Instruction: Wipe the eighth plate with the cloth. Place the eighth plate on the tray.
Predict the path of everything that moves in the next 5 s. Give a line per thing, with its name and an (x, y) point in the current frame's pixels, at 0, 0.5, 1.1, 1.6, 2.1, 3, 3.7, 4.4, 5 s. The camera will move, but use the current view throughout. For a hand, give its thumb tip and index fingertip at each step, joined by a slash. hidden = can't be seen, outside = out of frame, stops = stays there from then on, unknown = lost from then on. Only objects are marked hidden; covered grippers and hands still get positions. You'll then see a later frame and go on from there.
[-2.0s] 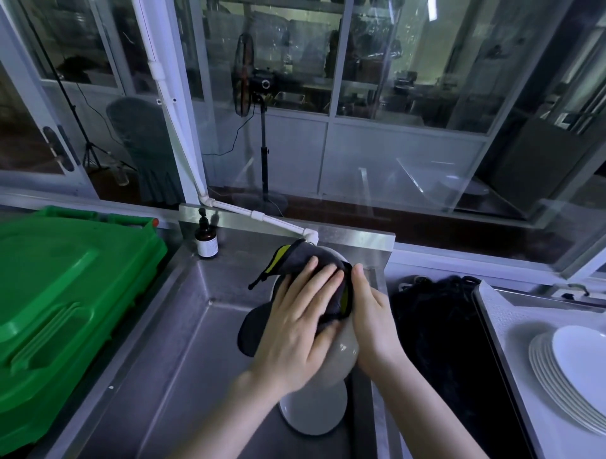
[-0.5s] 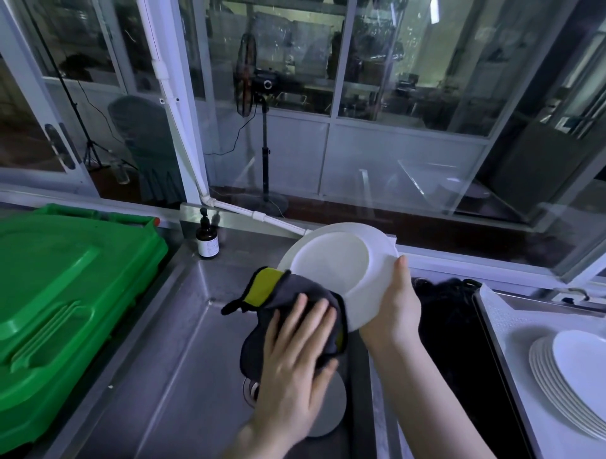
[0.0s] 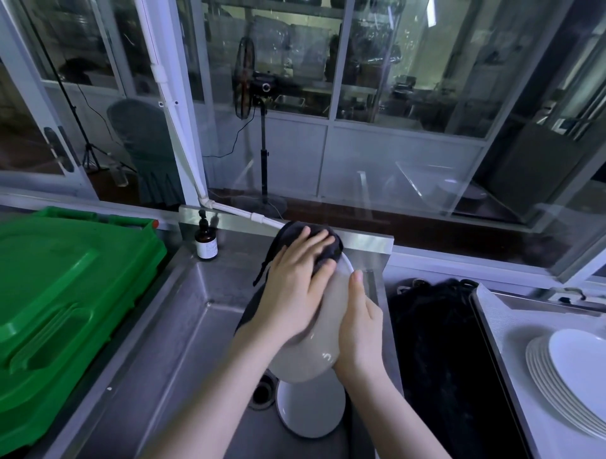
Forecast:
white round plate: (312, 317) (335, 291) (341, 291) (346, 289) (336, 316) (402, 364) (535, 414) outside outside
dark gray and yellow cloth: (292, 265) (281, 286) (311, 300) (273, 321) (291, 290) (327, 425) (427, 441) (584, 433) (581, 421)
left hand: (330, 257)/(331, 236) (306, 309)/(310, 278) (349, 320)/(354, 279) (283, 288)/(289, 260) (329, 290)/(324, 255) (351, 354)/(349, 353) (471, 374)/(471, 381) (596, 399)/outside (581, 392)/(599, 361)
right hand: (354, 269)/(322, 292) (387, 253)/(359, 265) (393, 257)/(364, 269) (412, 252)/(384, 260) (374, 275)/(343, 292) (400, 413)/(383, 384) outside outside outside

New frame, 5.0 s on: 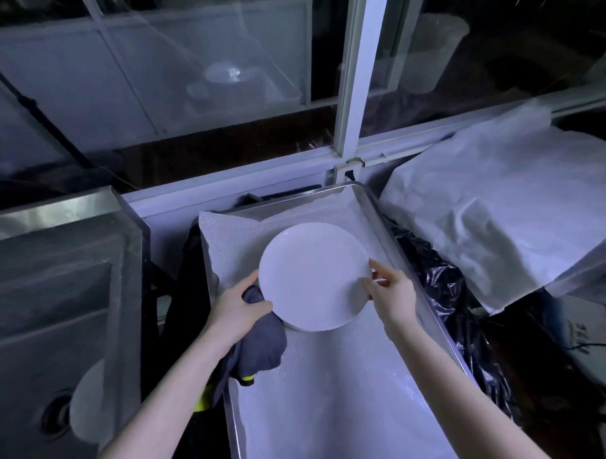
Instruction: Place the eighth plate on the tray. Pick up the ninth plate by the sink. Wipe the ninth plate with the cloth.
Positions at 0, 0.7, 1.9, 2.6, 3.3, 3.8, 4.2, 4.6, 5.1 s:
white round plate: (314, 275) (317, 273) (335, 252) stops
white round plate: (88, 402) (88, 402) (88, 402) (105, 394) (56, 406) outside outside outside outside
dark gray and yellow cloth: (250, 348) (253, 349) outside (53, 457) outside outside outside outside outside
left hand: (269, 306)/(275, 269) (272, 303)/(258, 260) outside (70, 417)/(73, 406) (5, 433)/(18, 410) outside outside outside outside
right hand: (365, 284)/(358, 271) (364, 275)/(370, 255) (34, 418)/(51, 391) (124, 390)/(146, 373) (90, 389)/(110, 373) outside outside outside outside

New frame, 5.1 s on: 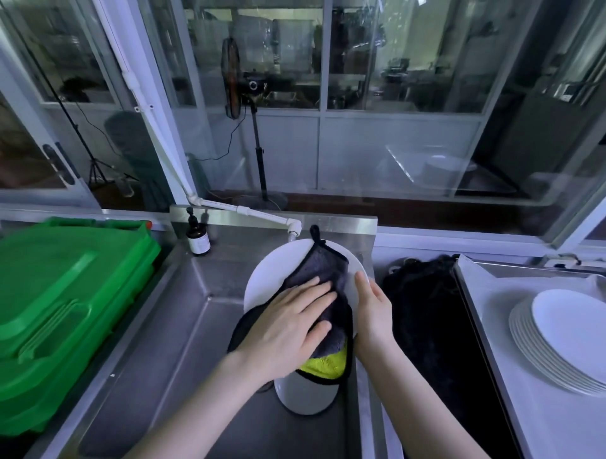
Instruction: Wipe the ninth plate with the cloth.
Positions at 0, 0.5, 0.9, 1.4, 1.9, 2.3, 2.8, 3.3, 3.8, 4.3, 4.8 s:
white round plate: (305, 303) (316, 297) (292, 317) (304, 295) (317, 290) (288, 311) (315, 323) (321, 332) (307, 322) (281, 281) (268, 323)
dark gray and yellow cloth: (308, 312) (286, 304) (295, 278) (314, 311) (284, 292) (300, 278) (283, 301) (278, 322) (261, 326) (266, 315) (231, 319)
left hand: (329, 322)/(334, 291) (296, 307)/(293, 276) (313, 270)/(310, 238) (334, 305)/(326, 303) (296, 272)/(285, 237) (323, 273)/(317, 233) (300, 240)/(290, 240) (310, 304)/(294, 278) (283, 294)/(265, 282) (237, 280)/(238, 299) (252, 279)/(233, 278)
right hand: (355, 273)/(341, 276) (366, 261)/(348, 273) (342, 270)/(326, 289) (357, 256)/(353, 287) (369, 248)/(356, 276) (338, 258)/(320, 261) (337, 259)/(334, 282) (313, 271)/(314, 285) (310, 262)/(326, 282) (319, 260)/(306, 276) (266, 260)/(289, 273)

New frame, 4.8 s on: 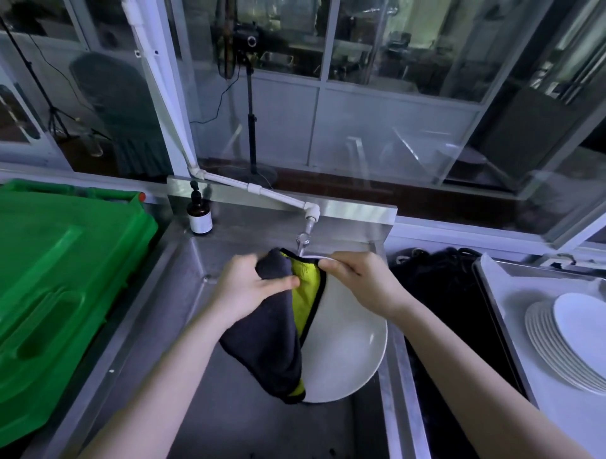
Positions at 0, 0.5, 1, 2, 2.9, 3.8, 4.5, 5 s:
white round plate: (322, 331) (306, 345) (301, 323) (311, 312) (306, 287) (309, 267) (310, 303) (307, 304)
dark gray and yellow cloth: (276, 324) (256, 344) (254, 334) (263, 306) (273, 294) (286, 297) (268, 300) (267, 310)
left hand: (299, 279)/(275, 276) (282, 300)/(259, 296) (269, 288)/(248, 294) (277, 264)/(265, 264) (267, 246)/(257, 261) (258, 261)/(257, 286) (278, 253)/(267, 259) (270, 263)/(257, 274)
right hand: (319, 259)/(349, 276) (313, 273)/(343, 294) (317, 258)/(343, 281) (313, 248)/(344, 261) (340, 240)/(355, 274) (356, 251)/(340, 259) (321, 242)/(345, 268) (322, 245)/(348, 268)

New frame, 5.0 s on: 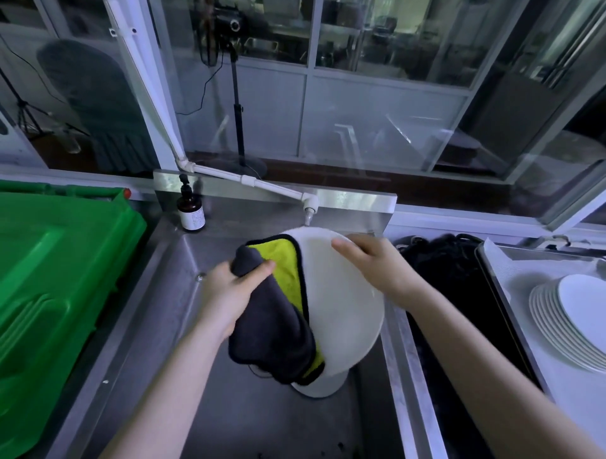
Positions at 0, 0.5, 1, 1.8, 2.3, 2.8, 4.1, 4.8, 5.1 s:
white round plate: (318, 302) (309, 265) (326, 315) (308, 278) (312, 290) (308, 284) (326, 289) (343, 242) (328, 245)
dark gray and yellow cloth: (275, 309) (284, 298) (276, 307) (258, 296) (223, 247) (284, 228) (292, 232) (285, 291) (313, 274)
left hand: (276, 259)/(261, 272) (249, 261)/(253, 285) (289, 256)/(277, 257) (254, 248)/(251, 263) (175, 219)/(179, 227) (307, 237)/(302, 211) (320, 246)/(316, 222) (286, 282)/(283, 258) (353, 307)/(347, 272)
right hand: (331, 238)/(360, 261) (370, 245)/(352, 270) (325, 242)/(360, 260) (327, 299)/(305, 295) (326, 280)/(325, 294) (341, 237)/(323, 279) (362, 240)/(337, 270) (409, 215)/(380, 229) (390, 216)/(361, 227)

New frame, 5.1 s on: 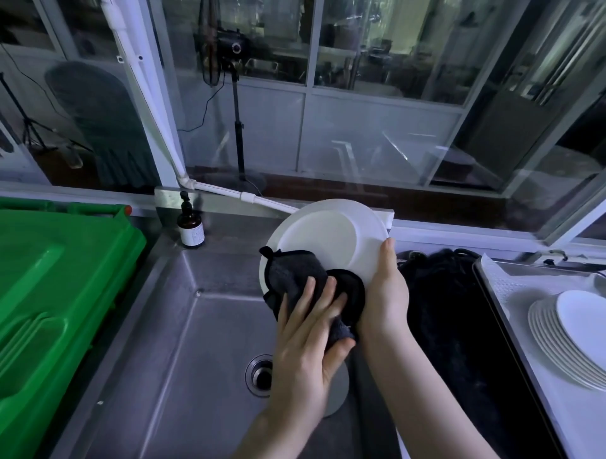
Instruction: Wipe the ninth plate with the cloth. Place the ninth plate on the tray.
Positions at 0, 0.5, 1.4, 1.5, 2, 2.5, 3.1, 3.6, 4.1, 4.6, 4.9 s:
white round plate: (326, 263) (315, 276) (326, 286) (321, 285) (330, 278) (340, 279) (344, 291) (344, 320) (404, 322) (548, 339) outside
dark gray and yellow cloth: (311, 293) (319, 283) (295, 320) (299, 306) (308, 302) (302, 320) (308, 328) (305, 351) (326, 378) (467, 387) (549, 379)
left hand: (351, 326)/(344, 291) (349, 292)/(346, 268) (305, 284)/(303, 256) (324, 298)/(322, 271) (333, 304)/(333, 272) (311, 299)/(312, 273) (317, 300)/(318, 272) (292, 273)/(297, 289) (352, 294)/(352, 311) (482, 332)/(473, 334) (558, 333)/(563, 331)
right hand: (386, 235)/(358, 245) (362, 247)/(335, 250) (371, 250)/(343, 274) (369, 250)/(341, 262) (382, 244)/(352, 267) (396, 242)/(367, 254) (403, 255)/(372, 271) (343, 297)/(377, 336) (405, 358)/(386, 331) (558, 414)/(544, 344) outside

